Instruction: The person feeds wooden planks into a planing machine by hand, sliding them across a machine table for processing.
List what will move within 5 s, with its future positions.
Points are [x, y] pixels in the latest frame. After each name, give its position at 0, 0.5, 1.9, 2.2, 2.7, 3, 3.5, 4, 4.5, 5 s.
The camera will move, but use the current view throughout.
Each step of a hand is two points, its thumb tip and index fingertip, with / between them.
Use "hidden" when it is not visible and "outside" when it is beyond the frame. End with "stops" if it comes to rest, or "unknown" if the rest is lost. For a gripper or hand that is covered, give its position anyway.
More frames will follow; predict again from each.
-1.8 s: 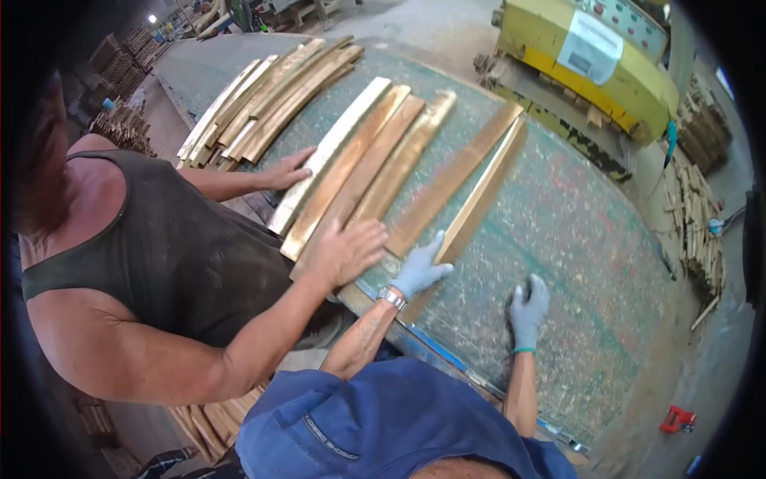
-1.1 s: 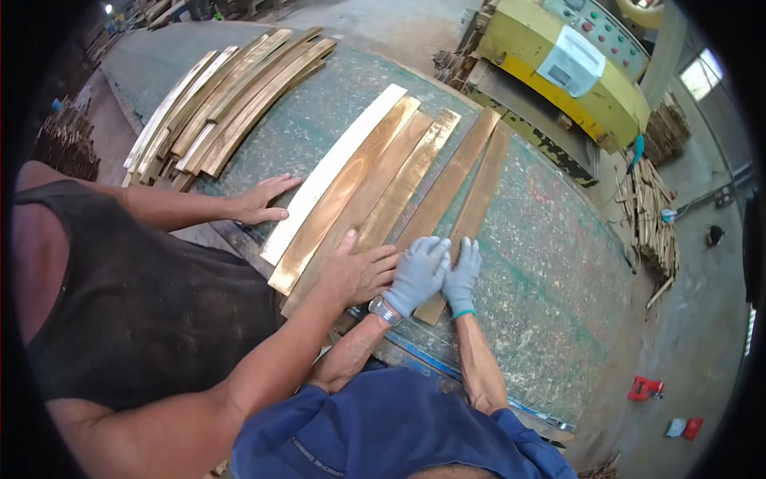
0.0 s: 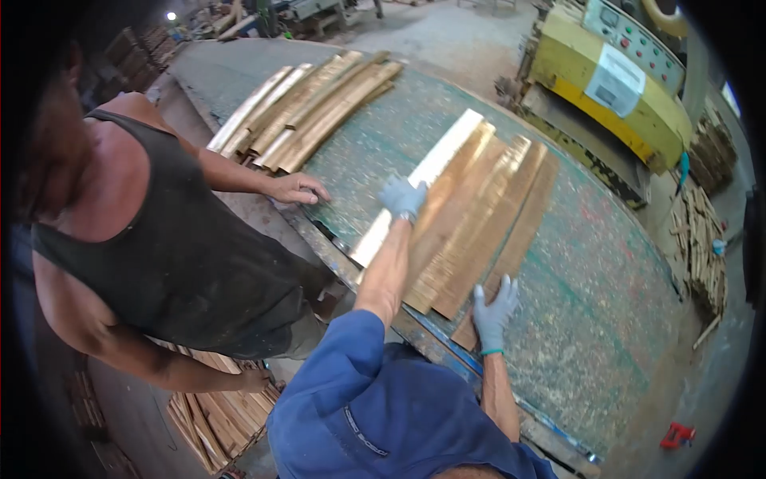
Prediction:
pale wooden plank: [420, 182] [473, 218] [515, 175] [533, 160] [556, 124] [563, 118] [559, 115] [556, 109] stops
orange-brown wooden plank: [436, 200] [485, 247] [536, 195] [553, 177] [573, 134] [577, 130] [575, 125] [571, 121] [570, 114] [570, 114]
reddish-brown wooden plank: [449, 218] [496, 269] [546, 211] [563, 195] [581, 147] [584, 142] [582, 138] [579, 133] [582, 122] [582, 122]
golden wooden plank: [470, 223] [522, 264] [561, 224] [574, 210] [592, 158] [594, 151] [593, 147] [591, 146] [594, 131] [594, 131]
brown wooden plank: [493, 230] [542, 267] [565, 240] [574, 225] [599, 168] [600, 159] [603, 151] [603, 150] [605, 139] [605, 139]
brown wooden plank: [517, 243] [555, 280] [588, 244] [597, 230] [613, 170] [613, 163] [613, 156] [612, 156] [615, 145] [615, 145]
left hand: [424, 184]/[402, 181] [471, 228]/[460, 204] [474, 297]/[490, 257] [498, 268]/[513, 232] [548, 192]/[555, 167] [559, 170]/[565, 147] [569, 157]/[570, 139] [570, 146]/[571, 131] [557, 184]/[561, 163] [470, 285]/[471, 262]
right hand: [477, 290]/[507, 277] [510, 329]/[542, 313] [492, 314]/[528, 292] [511, 290]/[544, 269] [565, 208]/[586, 194] [579, 179]/[596, 169] [583, 166]/[594, 156] [587, 158]/[595, 148] [573, 188]/[583, 178] [501, 263]/[515, 246]

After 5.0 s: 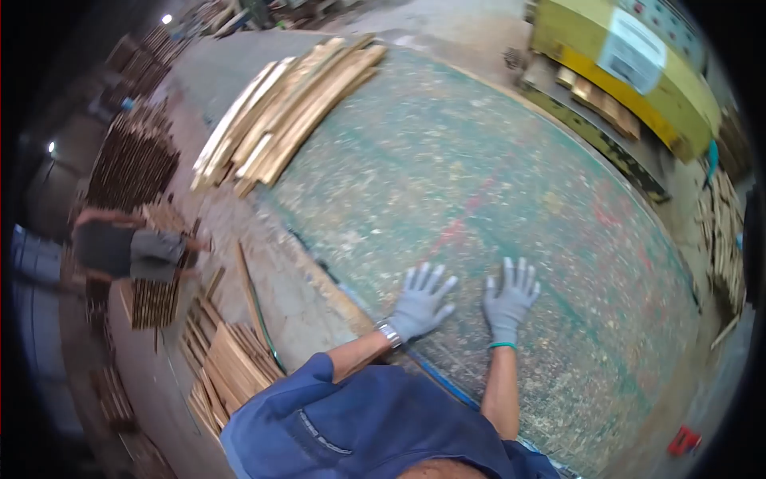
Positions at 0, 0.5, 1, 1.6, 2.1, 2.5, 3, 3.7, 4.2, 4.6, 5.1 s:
light yellow wooden plank: hidden hidden [322, 109] [315, 159] [411, 187] [414, 202] stops
grey-brown wooden plank: hidden hidden hidden hidden [317, 98] [317, 98] [375, 153] [389, 174] stops
tan wooden plank: hidden hidden [278, 87] [278, 87] [278, 87] [296, 102] [326, 135] [361, 160] [445, 239] [466, 226] [464, 220]
cream and tan wooden plank: hidden hidden hidden hidden [198, 115] [198, 115] [198, 115] [198, 115] [317, 146] [336, 150] [336, 150]
orange-brown wooden plank: hidden hidden [284, 97] [288, 119] [294, 118] [286, 99] [295, 110] [290, 121] [287, 122] [291, 113] [295, 103]
left hand: [450, 305]/[453, 279] [253, 121]/[246, 116] [263, 121]/[253, 104] [264, 164]/[254, 143] [256, 138]/[240, 116] [285, 143]/[276, 120] [293, 153]/[286, 129] [283, 155]/[284, 134] [336, 166]/[330, 131] [320, 157]/[324, 149] [316, 117]/[294, 113]
right hand: [490, 279]/[508, 259] [459, 257]/[474, 257] [275, 140]/[305, 142] [270, 198]/[298, 189] [344, 212]/[362, 201] [288, 130]/[315, 107] [322, 210]/[346, 198] [313, 227]/[334, 219] [379, 292]/[413, 298] [399, 266]/[430, 277] [419, 256]/[452, 270]

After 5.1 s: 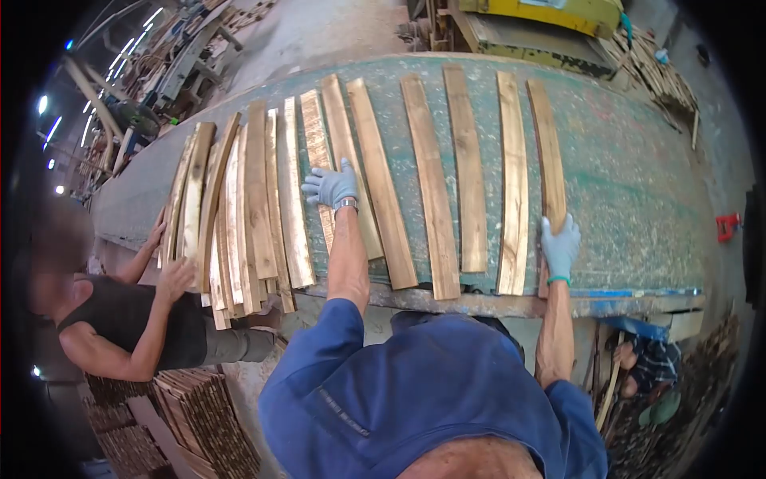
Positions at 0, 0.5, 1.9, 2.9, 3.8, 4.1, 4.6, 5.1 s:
light yellow wooden plank: [515, 182] [511, 179] [586, 189] [600, 191] [611, 166] [602, 140] [581, 66] [555, 43]
grey-brown wooden plank: [468, 168] [486, 168] [568, 186] [578, 187] [592, 163] [583, 142] [562, 67] [539, 44]
tan wooden plank: [551, 174] [535, 172] [614, 192] [625, 192] [633, 167] [621, 139] [598, 64] [566, 41]
reddish-brown wooden plank: [432, 186] [465, 186] [547, 198] [560, 199] [578, 167] [570, 145] [551, 68] [530, 45]
cream and tan wooden plank: [382, 183] [439, 184] [519, 189] [532, 191] [553, 159] [548, 138] [531, 63] [512, 41]
beige wooden plank: [348, 162] [413, 163] [529, 157] [553, 166] [568, 149] [552, 123] [530, 51] [506, 34]
orange-brown wooden plank: [318, 156] [389, 140] [501, 141] [505, 141] [544, 141] [530, 119] [514, 49] [493, 32]
left hand: [342, 162]/[309, 172] [394, 154]/[370, 153] [467, 271]/[467, 216] [493, 186]/[462, 172] [549, 272]/[537, 224] [542, 252]/[528, 208] [538, 130]/[517, 98] [518, 75]/[497, 53]
right hand: [544, 220]/[569, 214] [533, 222]/[561, 216] [560, 286]/[588, 256] [570, 284]/[593, 252] [576, 260]/[597, 225] [574, 245]/[594, 207] [565, 133]/[574, 105] [543, 77]/[552, 59]

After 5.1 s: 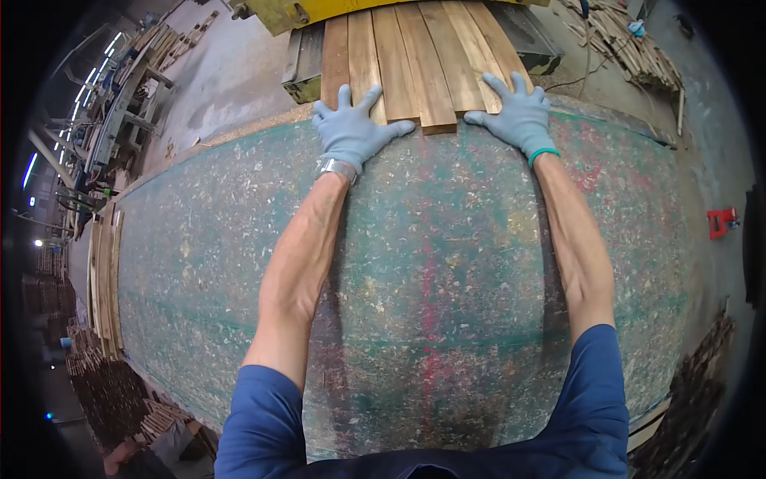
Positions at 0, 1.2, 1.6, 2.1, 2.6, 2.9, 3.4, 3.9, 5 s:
light yellow wooden plank: [479, 53] [383, 18] [383, 18] hidden hidden hidden hidden hidden hidden
grey-brown wooden plank: [452, 55] [385, 26] [385, 26] hidden hidden hidden hidden hidden hidden
tan wooden plank: [502, 46] [401, 11] [401, 11] hidden hidden hidden hidden hidden hidden
reddish-brown wooden plank: [425, 66] [371, 37] [317, 31] hidden hidden hidden hidden hidden hidden
cream and tan wooden plank: [394, 62] [353, 38] [292, 38] hidden hidden hidden hidden hidden hidden
beige wooden plank: [364, 57] [325, 39] [264, 50] hidden hidden hidden hidden hidden hidden
orange-brown wooden plank: [335, 62] [302, 51] [240, 62] hidden hidden hidden hidden hidden hidden
tan wooden plank: hidden hidden hidden hidden hidden hidden hidden [88, 295] [109, 315]
knotted tan wooden plank: hidden hidden hidden hidden hidden hidden [97, 286] [103, 292] [123, 304]
dark brown wooden plank: hidden hidden hidden hidden hidden [106, 302] [106, 302] [112, 307] [124, 320]
left hand: [411, 130]/[374, 89] [384, 71]/[358, 47] [280, 416]/[257, 398] [218, 449]/[207, 436] [119, 393]/[114, 387] [101, 374]/[98, 370] [99, 306]/[98, 297] [99, 311]/[100, 301] [117, 307]/[109, 286]
right hand: [468, 118]/[489, 75] [408, 115]/[418, 74] [331, 393]/[336, 362] [361, 376]/[356, 352] [166, 392]/[155, 373] [159, 390]/[150, 372] [157, 379]/[151, 365] [109, 310]/[115, 295] [145, 386]/[138, 365]

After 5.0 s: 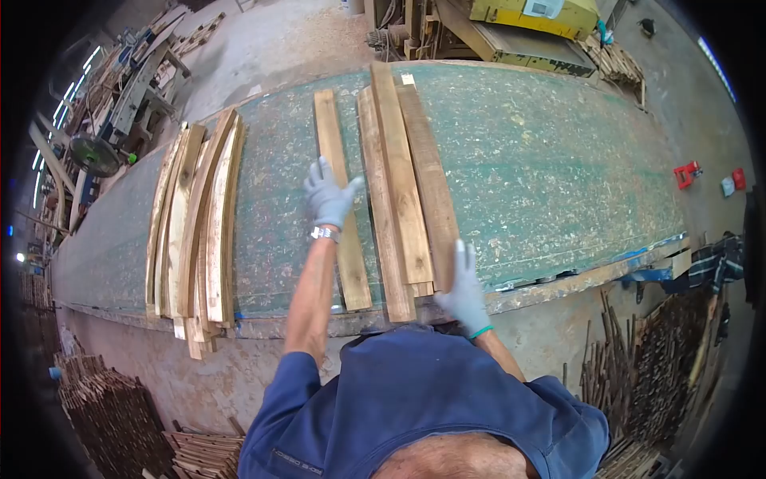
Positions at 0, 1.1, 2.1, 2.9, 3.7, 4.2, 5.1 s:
tan wooden plank: [340, 198] [300, 194] [442, 186] [582, 168] [566, 74] [539, 48] [529, 38]
light brown wooden plank: [381, 210] [381, 210] [468, 214] [634, 183] [600, 80] [560, 54] [543, 42]
knotted tan wooden plank: [400, 171] [356, 175] [490, 185] [566, 172] [541, 82] [515, 59] [506, 44]
pale wooden plank: hidden [400, 185] [511, 189] [583, 175] [555, 84] [529, 58] [518, 44]
pale grey-edged wooden plank: hidden [428, 179] [528, 191] [601, 176] [569, 85] [543, 58] [532, 45]
dark brown wooden plank: [432, 180] [447, 167] [548, 189] [611, 174] [581, 85] [556, 56] [545, 47]
left hand: [368, 183]/[332, 159] [380, 224]/[372, 195] [457, 216]/[439, 182] [579, 292]/[578, 251] [571, 146]/[564, 118] [550, 89]/[541, 69] [548, 75]/[536, 53]
right hand: [436, 298]/[463, 241] [463, 235]/[475, 212] [538, 264]/[555, 248] [600, 262]/[614, 230] [588, 137]/[592, 116] [562, 84]/[565, 70] [555, 73]/[558, 64]

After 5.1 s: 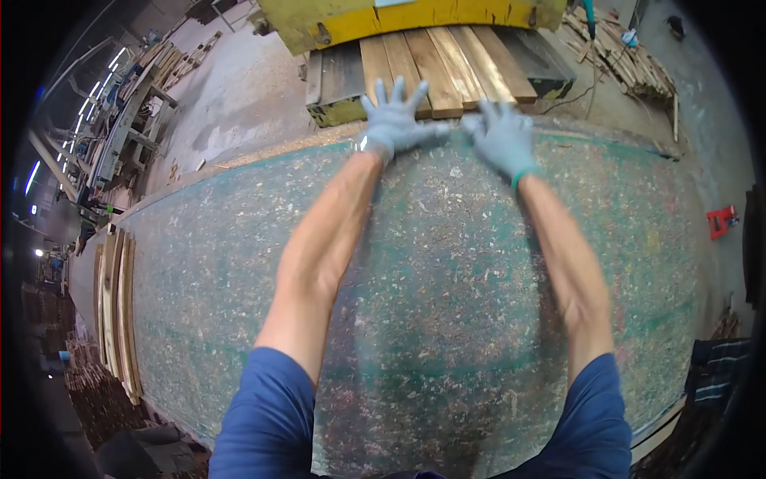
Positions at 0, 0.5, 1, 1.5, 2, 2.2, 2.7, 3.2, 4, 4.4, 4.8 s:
tan wooden plank: [376, 66] [284, 106] hidden hidden hidden hidden hidden hidden hidden hidden hidden
light brown wooden plank: [405, 66] [304, 98] hidden hidden hidden hidden hidden hidden hidden hidden hidden
pale knotted wooden plank: hidden hidden hidden hidden [107, 315] [116, 326] [157, 356] [167, 371] stops
tan wooden plank: hidden hidden hidden hidden [117, 316] [126, 334] [164, 380] [196, 409] [179, 407] [124, 361] [130, 382]
cream and tan wooden plank: hidden hidden hidden hidden [135, 325] [149, 336] [185, 379] [217, 434] [261, 460] stops
golden wooden plank: hidden hidden hidden hidden hidden hidden hidden hidden [219, 444] [216, 440] outside
left hand: [446, 136]/[424, 87] [233, 429]/[210, 415] [116, 362]/[110, 355] [128, 293]/[128, 285] [107, 337]/[117, 331] [119, 352]/[130, 354] [161, 394]/[170, 382] [170, 404]/[172, 381] [212, 457]/[180, 412] [162, 413]/[137, 386] [229, 468]/[208, 434]
right hand: [468, 125]/[487, 101] [376, 388]/[382, 358] [284, 433]/[297, 415] [224, 425]/[235, 415] [230, 422]/[232, 414] [161, 409]/[160, 391] [202, 456]/[214, 448] outside outside [220, 470]/[236, 462] outside

